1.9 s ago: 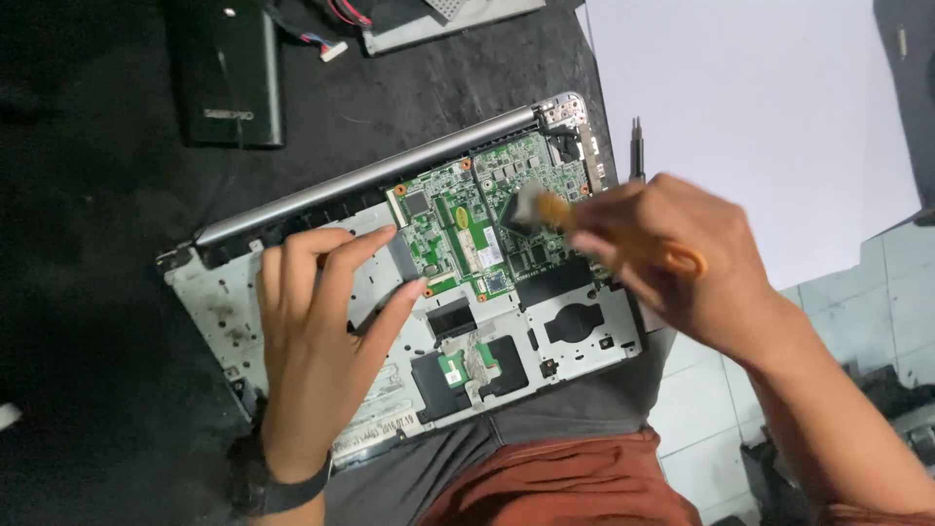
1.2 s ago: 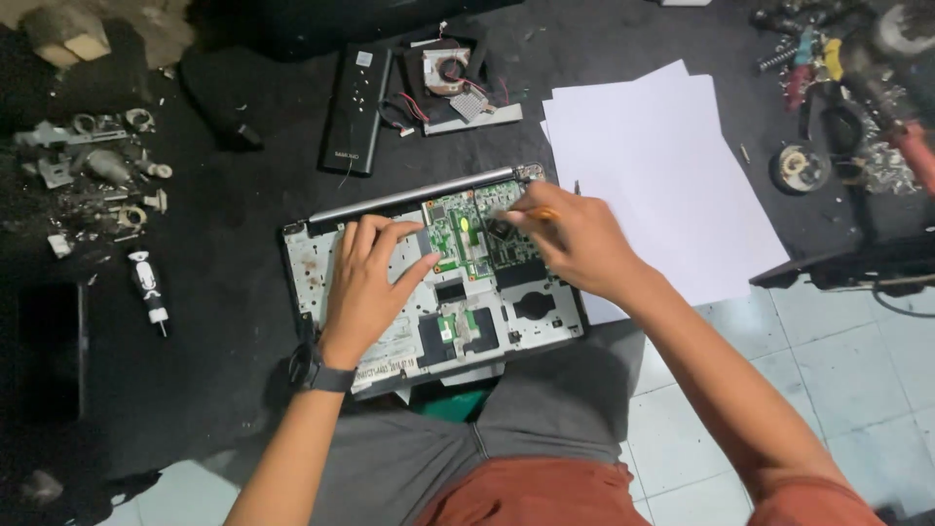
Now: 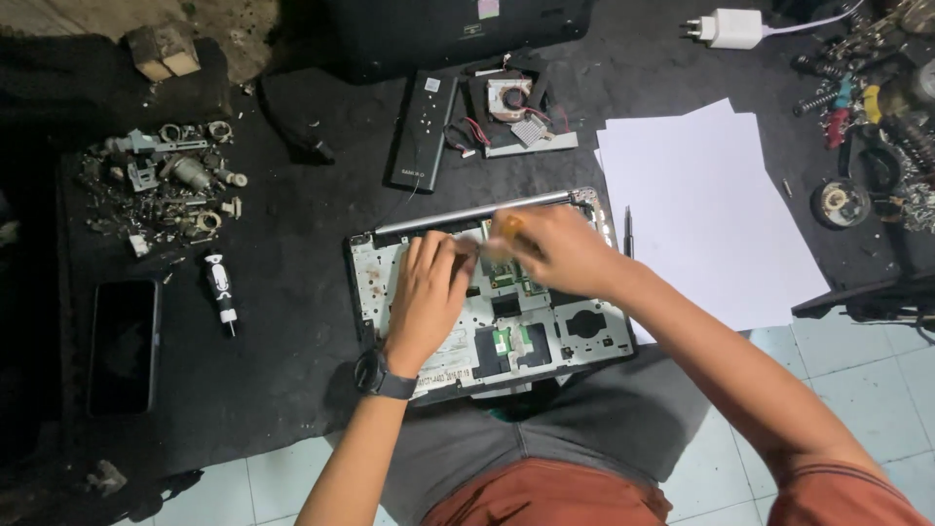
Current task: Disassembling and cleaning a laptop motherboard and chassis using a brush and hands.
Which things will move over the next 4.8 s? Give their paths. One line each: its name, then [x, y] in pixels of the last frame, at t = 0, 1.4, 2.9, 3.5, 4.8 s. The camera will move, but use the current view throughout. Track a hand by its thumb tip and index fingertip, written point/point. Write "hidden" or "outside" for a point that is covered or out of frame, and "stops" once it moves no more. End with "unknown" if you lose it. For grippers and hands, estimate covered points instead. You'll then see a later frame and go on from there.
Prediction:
orange-handled brush: [500, 238] [700, 377] [677, 283] [695, 166] [626, 245]
laptop motherboard: [523, 259] [523, 259] [549, 236] [601, 116] [596, 137]
left hand: [473, 262]/[467, 261] [496, 289]/[478, 249] [472, 268]/[473, 244] [470, 267]/[480, 262] [477, 353]/[483, 316]
right hand: [499, 247]/[501, 252] [715, 344]/[673, 375] [630, 251]/[628, 246] [667, 120]/[691, 160] [622, 239]/[633, 252]

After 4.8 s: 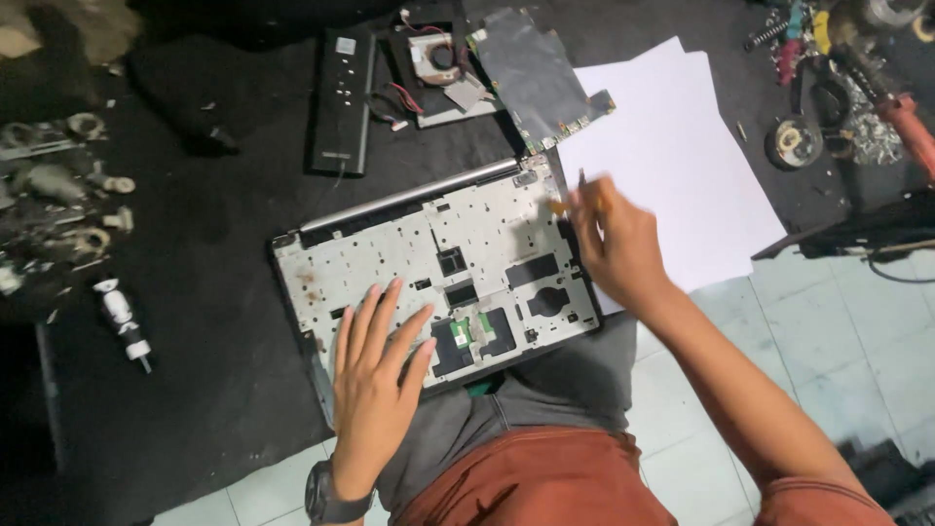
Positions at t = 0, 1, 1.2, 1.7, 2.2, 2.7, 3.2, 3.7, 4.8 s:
orange-handled brush: [579, 206] [551, 343] [522, 379] [386, 314] [315, 419] [349, 236] [327, 235] [573, 174] [601, 291]
left hand: [431, 346]/[433, 305] [421, 342]/[429, 315] [420, 331]/[428, 313] [361, 461]/[353, 449] [400, 437]/[354, 419] [397, 436]/[351, 423] [388, 433]/[349, 428] [388, 426]/[339, 425] [370, 424]/[336, 430]
right hand: [574, 200]/[586, 213] [559, 364]/[564, 368] [502, 387]/[521, 400] [399, 307]/[361, 317] [312, 434]/[316, 454] [343, 230]/[339, 247] [319, 242]/[329, 239] [578, 174]/[582, 184] [602, 289]/[606, 314]

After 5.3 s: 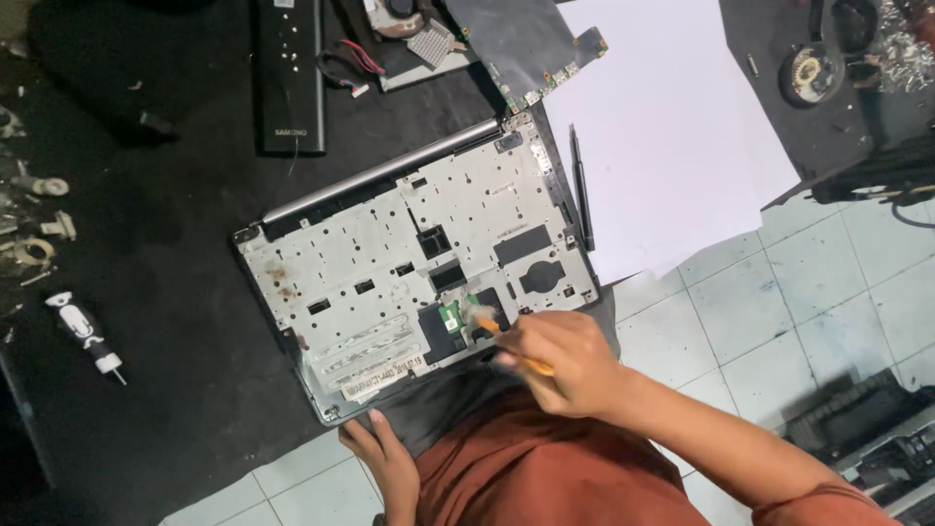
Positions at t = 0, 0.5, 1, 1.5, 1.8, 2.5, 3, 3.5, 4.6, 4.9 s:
orange-handled brush: [510, 343] [575, 297] [554, 292] [569, 280] [525, 299] [564, 295] [584, 289] [589, 277] [531, 296] [531, 289]
left hand: [369, 412]/[340, 407] [376, 418]/[341, 426] [370, 414]/[339, 426] [370, 416]/[336, 416] [370, 415]/[332, 412] [367, 417]/[327, 423] [372, 420]/[362, 417] [371, 414]/[328, 417] [374, 415]/[337, 415] [375, 417]/[337, 414]
right hand: [502, 357]/[507, 353] [561, 282]/[574, 323] [548, 292]/[525, 247] [569, 281]/[540, 236] [530, 299]/[498, 253] [564, 296]/[533, 247] [572, 289]/[551, 245] [586, 280]/[563, 232] [531, 292]/[504, 249] [534, 287]/[500, 243]

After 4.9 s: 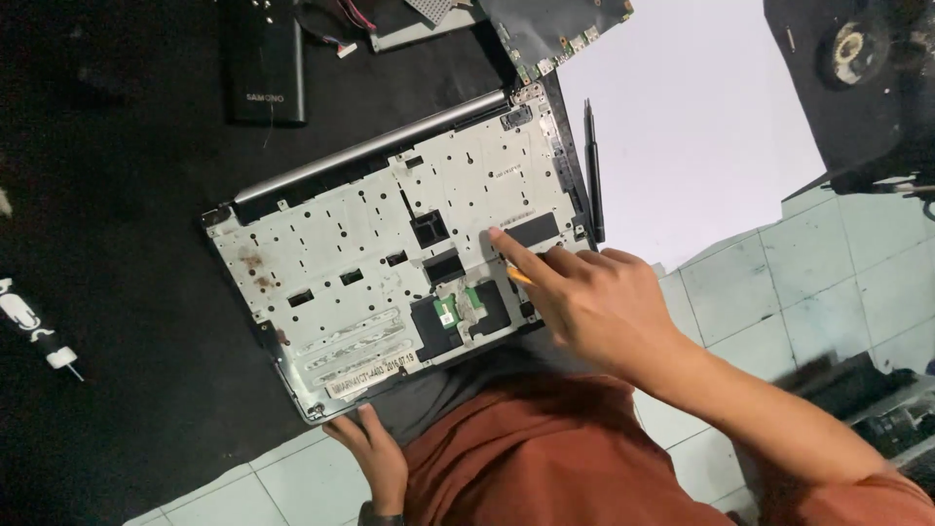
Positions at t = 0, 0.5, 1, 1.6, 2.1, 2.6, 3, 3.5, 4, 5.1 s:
orange-handled brush: [527, 282] [635, 300] [627, 334] [599, 297] [690, 274] [408, 326] [349, 288] [285, 422] [239, 268] [580, 110]
left hand: [358, 404]/[318, 400] [359, 415]/[361, 438] [367, 429]/[365, 444] [374, 435]/[369, 449] [379, 432]/[372, 445] [356, 397]/[308, 385] [360, 405]/[348, 397] [357, 405]/[327, 395] [352, 410]/[313, 391] [377, 395]/[357, 386]
right hand: [531, 279]/[496, 230] [622, 294]/[592, 282] [589, 330]/[584, 307] [568, 292]/[569, 232] [706, 264]/[664, 250] [411, 317]/[415, 333] [363, 273]/[369, 320] [305, 423]/[295, 450] [234, 277]/[244, 284] [579, 106]/[596, 129]

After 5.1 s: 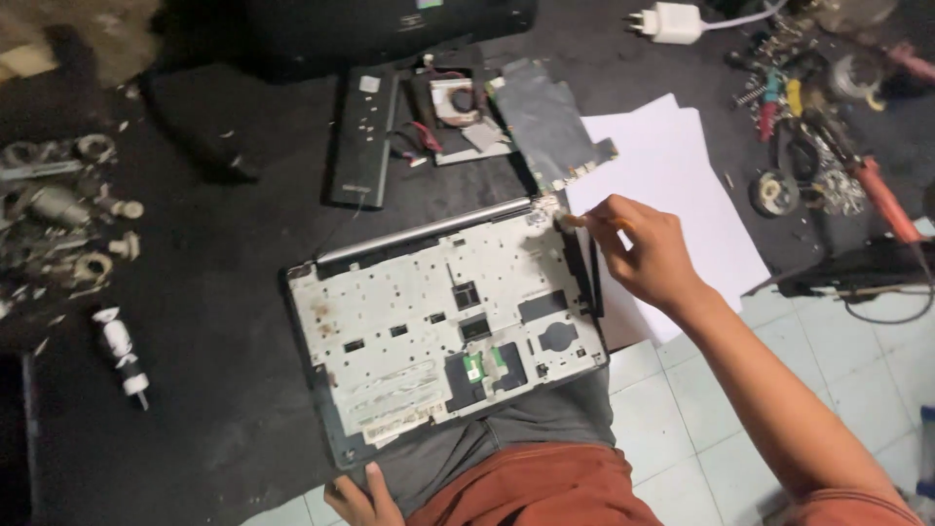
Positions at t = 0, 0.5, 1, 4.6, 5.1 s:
orange-handled brush: [592, 222] [624, 369] [530, 391] [648, 236] [648, 236]
left hand: [379, 474]/[364, 459] [384, 478]/[369, 458] [383, 483]/[361, 459] [373, 454]/[376, 448] [395, 462]/[416, 440]
right hand: [591, 219]/[604, 236] [625, 368]/[628, 385] [518, 409]/[533, 423] [546, 390]/[537, 380] [534, 394]/[534, 381]

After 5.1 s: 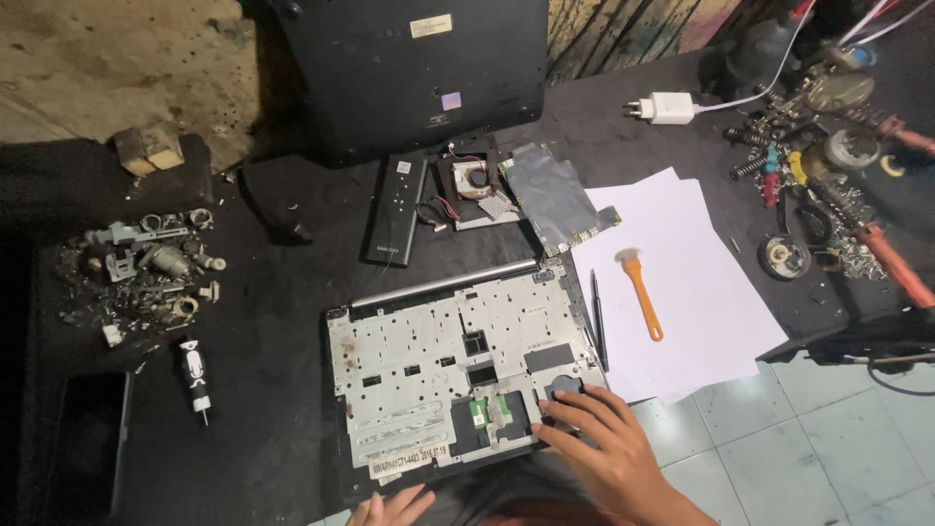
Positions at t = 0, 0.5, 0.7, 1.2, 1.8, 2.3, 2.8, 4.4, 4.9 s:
orange-handled brush: [641, 294] [642, 294] [634, 295] [598, 335] [436, 330] [360, 336] [314, 416] [494, 294] [561, 266]
left hand: [411, 508]/[436, 491] [384, 476]/[424, 502] [387, 476]/[421, 501] [395, 473]/[422, 494] [390, 467]/[427, 490] stops
right hand: [539, 443]/[536, 428] [643, 333]/[664, 334] [648, 333]/[667, 338] [642, 323]/[638, 334] [445, 331]/[437, 330] [370, 334]/[358, 345] [342, 438]/[341, 432] [481, 313]/[494, 319] [565, 276]/[569, 272]

